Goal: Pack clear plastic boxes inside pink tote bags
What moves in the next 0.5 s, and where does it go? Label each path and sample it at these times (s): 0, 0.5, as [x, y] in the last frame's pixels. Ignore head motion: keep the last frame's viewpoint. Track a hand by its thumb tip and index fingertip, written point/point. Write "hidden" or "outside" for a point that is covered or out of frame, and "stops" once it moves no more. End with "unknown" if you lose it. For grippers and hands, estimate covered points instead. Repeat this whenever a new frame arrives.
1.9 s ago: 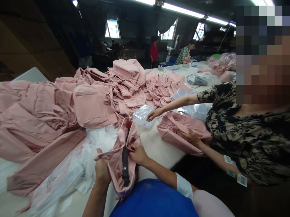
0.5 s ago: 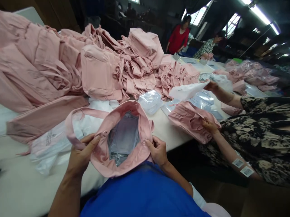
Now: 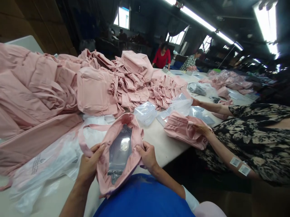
left hand: [106, 145]/[105, 143] [88, 159]/[85, 157]
right hand: [137, 146]/[141, 151] [147, 164]/[148, 170]

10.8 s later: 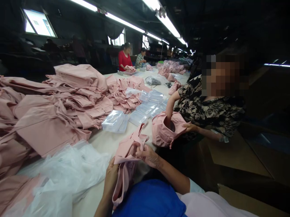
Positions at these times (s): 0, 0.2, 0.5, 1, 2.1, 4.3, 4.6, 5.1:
pink tote bag: [128, 163] [124, 168] [118, 166] [114, 170] [118, 167] hidden [119, 174] [117, 175]
thin white plastic bag: hidden hidden hidden hidden hidden [47, 208] [62, 185] [54, 181]
left hand: [122, 158]/[123, 155] [110, 159]/[113, 160] [108, 157]/[110, 163] [110, 157]/[100, 161] [112, 160]/[111, 158] unknown
right hand: [138, 152]/[136, 145] [133, 152]/[133, 143] [120, 175]/[125, 148] unknown

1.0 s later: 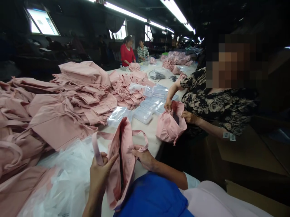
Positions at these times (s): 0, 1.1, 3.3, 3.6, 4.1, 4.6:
pink tote bag: [121, 164] [124, 161] hidden [126, 168] [123, 168] [123, 168]
thin white plastic bag: hidden hidden [62, 196] [73, 177] [66, 173] [48, 184]
left hand: [115, 153]/[107, 157] [117, 155]/[116, 153] unknown

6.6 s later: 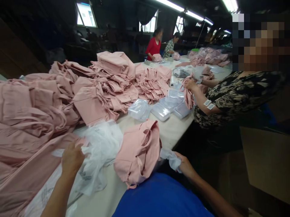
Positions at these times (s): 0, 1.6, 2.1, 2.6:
pink tote bag: [137, 154] [141, 151] [134, 148] [128, 145]
thin white plastic bag: [170, 159] hidden [130, 143] [130, 143]
clear plastic box: [139, 109] [139, 109] [139, 109] [145, 95]
left hand: [82, 149]/[85, 144] [130, 134]/[128, 133] unknown

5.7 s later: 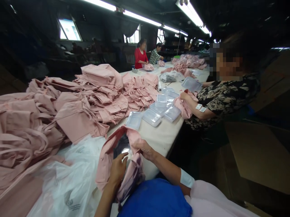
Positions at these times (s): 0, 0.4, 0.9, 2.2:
pink tote bag: [119, 164] [123, 163] [130, 160] [129, 179]
clear plastic box: [122, 149] [124, 158] hidden hidden
left hand: [127, 156]/[129, 153] [115, 155]/[113, 155] [130, 153]/[131, 153] unknown
right hand: [131, 145]/[133, 143] [131, 149]/[136, 149] [132, 147]/[140, 152] [163, 129]/[159, 132]

